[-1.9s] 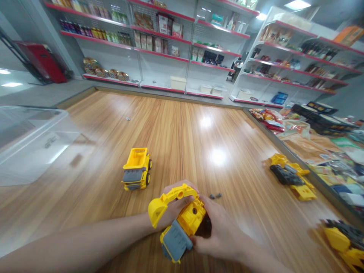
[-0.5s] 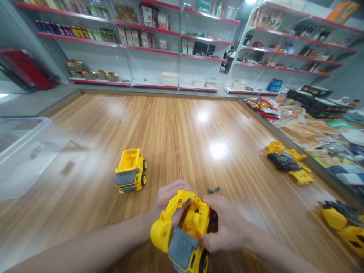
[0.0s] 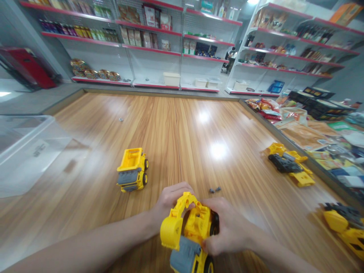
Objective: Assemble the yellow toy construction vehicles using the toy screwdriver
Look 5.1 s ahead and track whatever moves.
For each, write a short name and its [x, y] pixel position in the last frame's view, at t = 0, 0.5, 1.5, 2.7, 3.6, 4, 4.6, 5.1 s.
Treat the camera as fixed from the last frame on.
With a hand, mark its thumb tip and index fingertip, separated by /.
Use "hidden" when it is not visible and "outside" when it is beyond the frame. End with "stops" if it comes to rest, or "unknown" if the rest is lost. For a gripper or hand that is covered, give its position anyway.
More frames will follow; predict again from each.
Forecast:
yellow toy excavator truck: [190, 234] [192, 234] [193, 239] [197, 241] [196, 241] [199, 243] [201, 242] [205, 241]
left hand: [195, 205]/[194, 206] [197, 207]/[198, 206] [199, 214]/[201, 206] [198, 206]/[201, 208] [200, 213]/[207, 210] [202, 218]/[208, 213] [199, 216]/[207, 210] [198, 214]/[204, 209]
right hand: [205, 250]/[203, 230] [207, 241]/[203, 225] [205, 248]/[211, 225] [204, 251]/[216, 230] [203, 245]/[213, 228] [206, 249]/[216, 234] [209, 249]/[218, 229] [213, 252]/[220, 226]

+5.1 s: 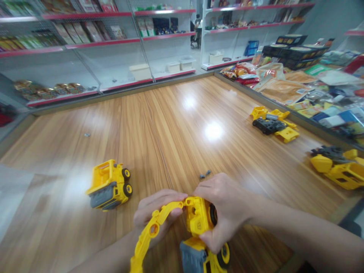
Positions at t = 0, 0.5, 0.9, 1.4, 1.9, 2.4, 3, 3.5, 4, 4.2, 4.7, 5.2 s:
yellow toy excavator truck: [193, 235] [193, 238] [195, 241] [193, 236] [192, 236] [185, 230] [186, 236] [188, 254] [187, 255] [189, 243] [180, 244] [187, 242]
black toy screwdriver: hidden hidden hidden hidden hidden [215, 170] [210, 179] [208, 181] [206, 182] [206, 182] [209, 198] [211, 195]
small gray toy screw: [202, 177] [202, 177] [202, 177] [202, 177] [202, 177] [202, 177] [189, 184] [182, 196] [189, 189] [192, 185] [190, 214] [190, 204]
left hand: [181, 211]/[187, 203] [188, 216]/[193, 203] [189, 223]/[195, 208] [185, 212]/[188, 201] [190, 211]/[195, 203] [184, 195]/[185, 193] [191, 206]/[193, 205] [200, 247]/[203, 239] [202, 251]/[205, 246] [194, 218]/[197, 215] [193, 220]/[192, 218] [188, 210]/[191, 207]
right hand: [204, 241]/[210, 212] [204, 246]/[210, 216] [207, 254]/[213, 219] [200, 241]/[210, 212] [199, 241]/[206, 215] [206, 170]/[207, 171] [199, 181]/[197, 183] [202, 176]/[199, 178] [189, 197]/[190, 197] [193, 190]/[193, 189] [192, 220]/[190, 215] [196, 208]/[191, 207]

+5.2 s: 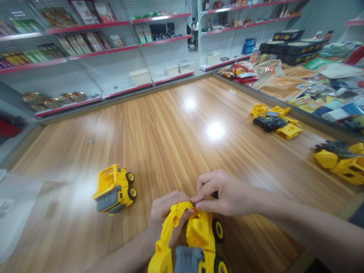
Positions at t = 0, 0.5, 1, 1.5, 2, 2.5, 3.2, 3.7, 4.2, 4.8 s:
yellow toy excavator truck: [191, 243] [198, 231] [197, 231] [196, 229] [201, 227] [201, 227] [201, 230] [202, 232] stops
small gray toy screw: [193, 205] [191, 196] [190, 197] [190, 196] [191, 192] [192, 193] [193, 195] [195, 197] stops
left hand: [192, 211]/[194, 208] [184, 206]/[189, 195] [182, 204]/[184, 196] [181, 207]/[185, 194] [181, 206]/[185, 195] [181, 205]/[187, 194] [182, 208]/[188, 197] [182, 209]/[190, 199] stops
right hand: [199, 209]/[194, 208] [196, 197]/[190, 197] [195, 199]/[190, 198] [196, 196]/[190, 195] [197, 192]/[194, 193] [199, 193]/[196, 193] [198, 195]/[195, 194] [199, 200]/[201, 200] [202, 203]/[204, 202] [202, 203]/[199, 200]

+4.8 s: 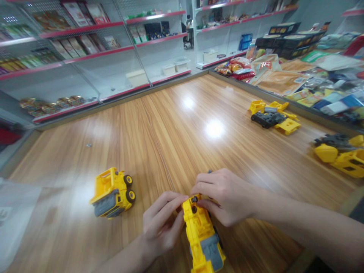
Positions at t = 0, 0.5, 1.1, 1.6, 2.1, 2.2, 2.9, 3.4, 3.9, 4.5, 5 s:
yellow toy excavator truck: [202, 234] [202, 234] [202, 235] [202, 235] [200, 230] [200, 230] [200, 231] [188, 228] [190, 231] [194, 232] [194, 232]
black toy screwdriver: hidden hidden hidden hidden [211, 172] [212, 175] [204, 180] [203, 188] [205, 190] [201, 194] [202, 196]
small gray toy screw: [194, 199] [194, 200] [194, 201] [194, 201] [191, 197] [190, 197] [191, 196] [186, 189] [189, 193] [189, 196] [190, 196]
left hand: [182, 212]/[189, 202] [182, 211]/[189, 202] [182, 211]/[189, 201] [183, 212]/[191, 203] [180, 209]/[185, 199] [181, 210]/[184, 199] [182, 209]/[185, 199] [182, 199]/[182, 198] [180, 203]/[184, 198] [183, 210]/[185, 198] [182, 210]/[184, 198]
right hand: [200, 204]/[197, 201] [198, 203]/[199, 201] [202, 202]/[197, 203] [201, 203]/[200, 204] [202, 170]/[196, 167] [199, 173]/[197, 169] [195, 178]/[196, 176] [195, 192]/[191, 189] [197, 194]/[194, 194] [198, 197]/[199, 197] [200, 197]/[198, 198]

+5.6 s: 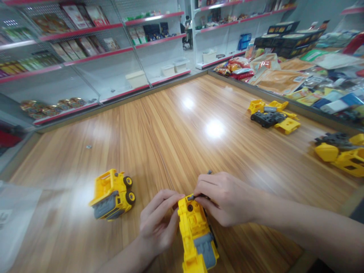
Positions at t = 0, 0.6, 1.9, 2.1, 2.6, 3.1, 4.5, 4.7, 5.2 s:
yellow toy excavator truck: [197, 234] [197, 235] [196, 232] [194, 227] [193, 225] [190, 223] [192, 230] [183, 238] [172, 236]
black toy screwdriver: [202, 196] [202, 197] [205, 186] [201, 178] [199, 179] [198, 176] [210, 165] [212, 166] [206, 181]
small gray toy screw: [191, 198] [191, 199] [187, 196] [185, 191] [183, 190] [181, 188] [185, 196] [186, 202] hidden
small gray toy screw: [210, 172] [210, 172] [210, 172] [210, 172] [210, 172] [210, 172] [210, 172] [206, 176] [197, 185]
left hand: [179, 212]/[184, 200] [180, 212]/[184, 200] [179, 210]/[182, 198] [177, 205]/[179, 193] [177, 202]/[178, 191] [177, 203]/[177, 190] [182, 206]/[184, 198] [184, 206]/[184, 197] [183, 200]/[189, 186]
right hand: [201, 199]/[197, 200] [199, 199]/[200, 202] [205, 192]/[194, 179] [197, 181]/[195, 178] [199, 182]/[196, 177] [199, 179]/[199, 179] [214, 170]/[210, 169] [210, 169]/[213, 166] [196, 187]/[199, 185]

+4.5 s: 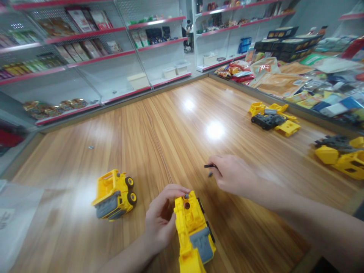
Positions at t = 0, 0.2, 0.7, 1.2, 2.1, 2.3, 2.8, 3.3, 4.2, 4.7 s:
yellow toy excavator truck: [193, 231] [185, 239] [173, 236] [179, 241] [173, 237] [176, 234] [183, 235] [190, 236] [188, 238] [190, 240]
black toy screwdriver: [211, 166] [213, 167] [206, 182] [202, 197] [198, 194] [199, 194] [202, 195] [203, 198] [205, 201] [207, 199]
small gray toy screw: [210, 174] [207, 177] [198, 186] [193, 199] [187, 194] [190, 194] hidden hidden hidden hidden
left hand: [183, 207]/[185, 198] [185, 206]/[185, 197] [184, 200]/[190, 187] [196, 209]/[200, 228] [188, 198]/[193, 202] [189, 198]/[191, 203] [191, 201]/[192, 208] [193, 204]/[195, 209] [191, 207]/[193, 214] [190, 209]/[193, 212]
right hand: [214, 171]/[211, 171] [210, 170]/[213, 168] [197, 188]/[200, 186] [194, 207]/[199, 199] [198, 195]/[202, 200] [198, 194]/[201, 198] [198, 197]/[196, 196] [197, 199]/[200, 202] [199, 205]/[196, 208] [199, 206]/[204, 213]

